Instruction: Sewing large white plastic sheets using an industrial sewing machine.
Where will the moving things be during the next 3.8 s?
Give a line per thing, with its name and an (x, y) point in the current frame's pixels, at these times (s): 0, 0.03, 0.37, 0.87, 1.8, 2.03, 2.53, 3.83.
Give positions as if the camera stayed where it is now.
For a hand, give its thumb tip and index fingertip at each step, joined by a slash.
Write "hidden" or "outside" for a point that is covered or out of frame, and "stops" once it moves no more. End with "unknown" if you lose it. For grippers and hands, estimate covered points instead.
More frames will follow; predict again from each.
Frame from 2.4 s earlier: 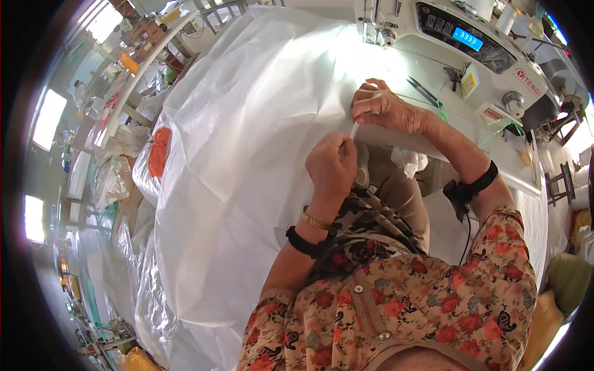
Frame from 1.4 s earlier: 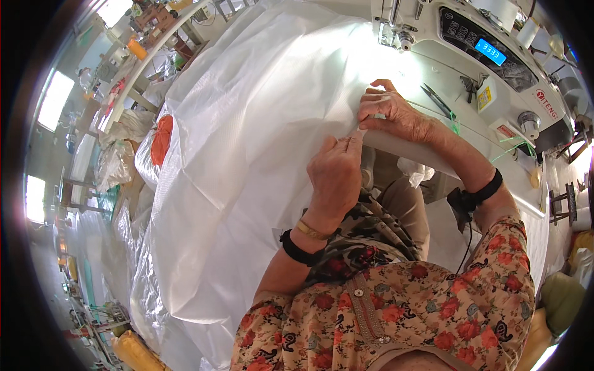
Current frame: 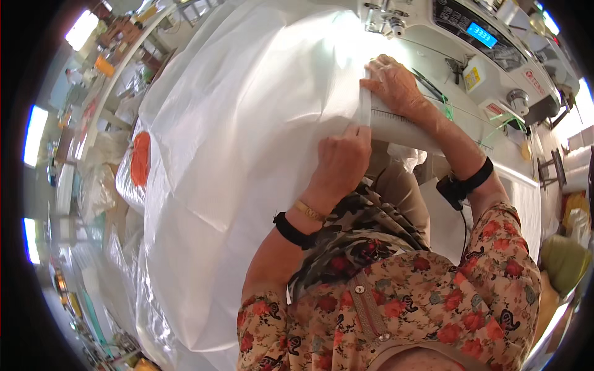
large white plastic sheet: (252, 153) (251, 152) (251, 126) (233, 122) (226, 120) (227, 121) (232, 125) (239, 120)
left hand: (363, 143)/(363, 137) (364, 143)/(364, 139) (368, 131)/(366, 132) (367, 79)/(363, 84) (354, 86)/(350, 90) (354, 81)/(349, 85) (354, 77)/(353, 79) (185, 71)/(156, 67)
right hand: (361, 80)/(369, 65) (363, 81)/(372, 67) (367, 79)/(378, 66) (370, 72)/(371, 64) (371, 75)/(368, 70) (370, 79)/(369, 75) (370, 72)/(372, 68) (376, 75)/(374, 60)

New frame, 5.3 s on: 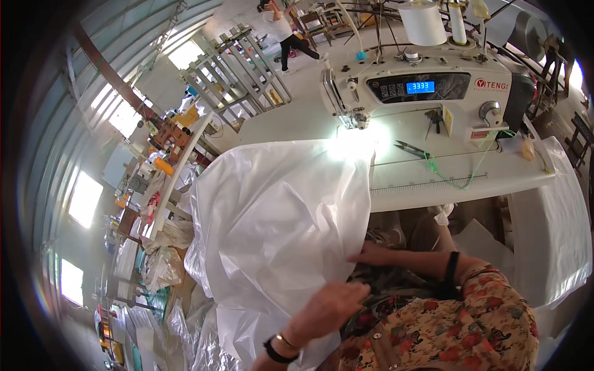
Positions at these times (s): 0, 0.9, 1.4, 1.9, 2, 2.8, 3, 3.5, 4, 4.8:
large white plastic sheet: (283, 227) (245, 235) (194, 211) (260, 255) (276, 253) (305, 241) (308, 246) (314, 243) (308, 243) (312, 246)
left hand: (359, 308)/(364, 297) (300, 351)/(293, 345) (235, 333)/(231, 328) (214, 302)/(211, 299) (237, 291)/(236, 289) (320, 268)/(304, 259) (315, 265)/(313, 263) (267, 257)/(271, 245) (257, 251)/(263, 244) (278, 261)/(286, 259)
right hand: (347, 260)/(342, 251) (317, 262)/(319, 253) (301, 280)/(294, 275) (346, 280)/(338, 285) (344, 273)/(338, 279) (353, 267)/(357, 276) (380, 266)/(390, 271) (369, 268)/(368, 256) (320, 240)/(311, 234) (350, 219)/(345, 224)

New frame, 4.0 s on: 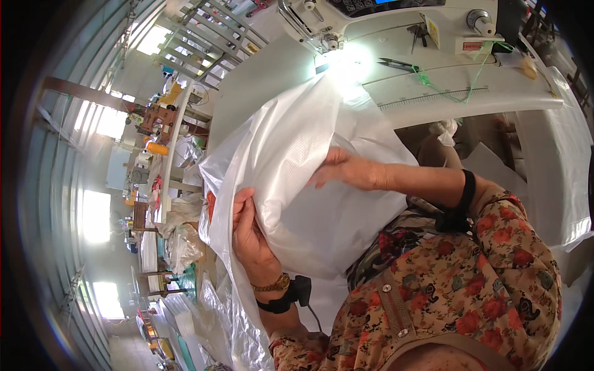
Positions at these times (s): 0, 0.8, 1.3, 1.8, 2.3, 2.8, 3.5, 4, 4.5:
large white plastic sheet: (297, 181) (304, 184) (301, 182) (298, 182) (310, 182) (309, 169) (299, 172) (310, 164) (321, 157)
left hand: (243, 201)/(248, 192) (272, 207)/(280, 204) (245, 200)/(254, 193) (239, 195)/(247, 190) (296, 212)/(303, 209) (311, 187)/(314, 180) (337, 181)/(333, 176) (326, 180)/(328, 171) (339, 181)/(337, 181)
right hand: (309, 175)/(300, 171) (340, 146)/(335, 153) (337, 135)/(321, 150) (312, 168)/(318, 172) (350, 228)/(351, 228) (353, 183)/(358, 180) (343, 213)/(341, 217) (368, 192)/(366, 196) (355, 192)/(362, 189)

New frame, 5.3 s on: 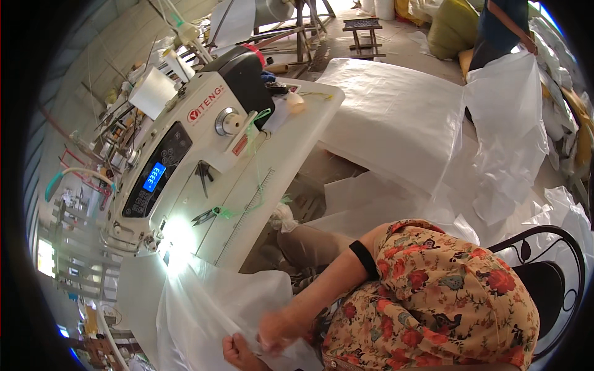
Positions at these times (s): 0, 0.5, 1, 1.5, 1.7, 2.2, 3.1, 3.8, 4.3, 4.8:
large white plastic sheet: (213, 311) (216, 325) (216, 338) (214, 346) (214, 344) (217, 333) (200, 345) (197, 343) (206, 343) (205, 345)
left hand: (239, 335)/(245, 345) (241, 332)/(243, 337) (247, 327)/(249, 333) (251, 323)/(253, 328) (250, 326)/(251, 331) (178, 310)/(174, 310) (189, 260)/(183, 269) (188, 265)/(187, 270) (184, 266)/(183, 262) (187, 265)/(190, 261)
right hand: (281, 354)/(274, 347) (262, 309)/(257, 307) (276, 312)/(281, 302) (280, 345)/(277, 337) (251, 312)/(246, 310) (246, 303)/(240, 303) (243, 319)/(236, 319) (243, 324)/(236, 324) (185, 248)/(180, 244) (178, 249)/(178, 245)

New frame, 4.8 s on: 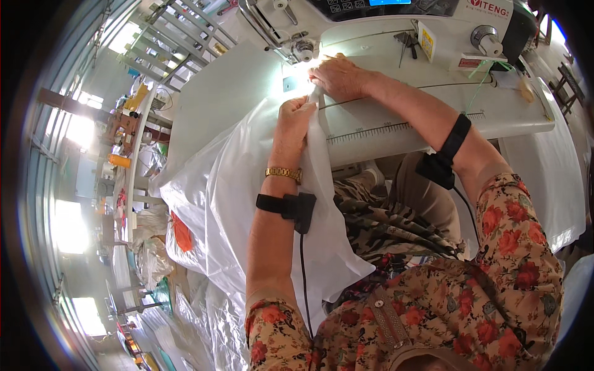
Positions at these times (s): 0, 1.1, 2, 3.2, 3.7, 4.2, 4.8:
large white plastic sheet: (251, 190) (248, 205) (260, 197) (280, 207) stops
left hand: (312, 103)/(316, 101) (317, 97)/(316, 97) (317, 95)/(312, 85) (324, 228)/(316, 223) (320, 236)/(317, 234) (322, 234)/(311, 230) (273, 253)/(265, 245)
right hand: (314, 81)/(314, 79) (328, 86)/(321, 82) (327, 89)/(332, 88) (387, 190)/(392, 184) (341, 204)/(340, 205) (328, 195)/(328, 198) (325, 239)/(323, 229)

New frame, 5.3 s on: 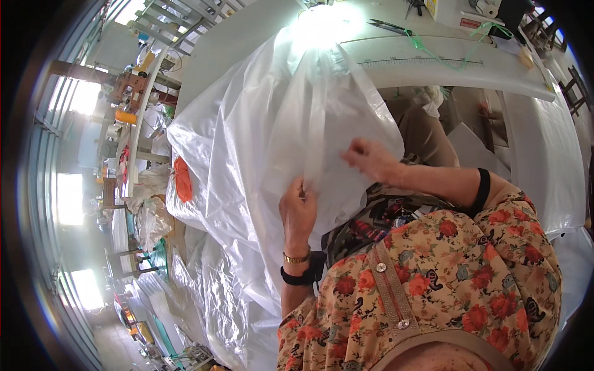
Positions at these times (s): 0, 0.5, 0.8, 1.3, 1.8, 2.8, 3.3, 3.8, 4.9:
large white plastic sheet: (283, 153) (282, 153) (282, 155) (277, 155) (281, 151) (268, 160) (265, 146) (256, 146) (274, 163)
left hand: (314, 186)/(312, 184) (291, 184)/(295, 184) (293, 176)/(295, 183) (318, 181)/(317, 183) (333, 174)/(334, 176) (346, 170)/(348, 167) (318, 167)/(317, 169) (331, 175)/(329, 174) (371, 163)/(368, 161)
right hand: (341, 174)/(344, 167) (338, 165)/(335, 162) (341, 129)/(351, 127) (341, 174)/(345, 175) (349, 208)/(347, 199) (357, 205)/(364, 196) (358, 118)/(357, 123) (306, 174)/(293, 161) (344, 25)/(344, 23)

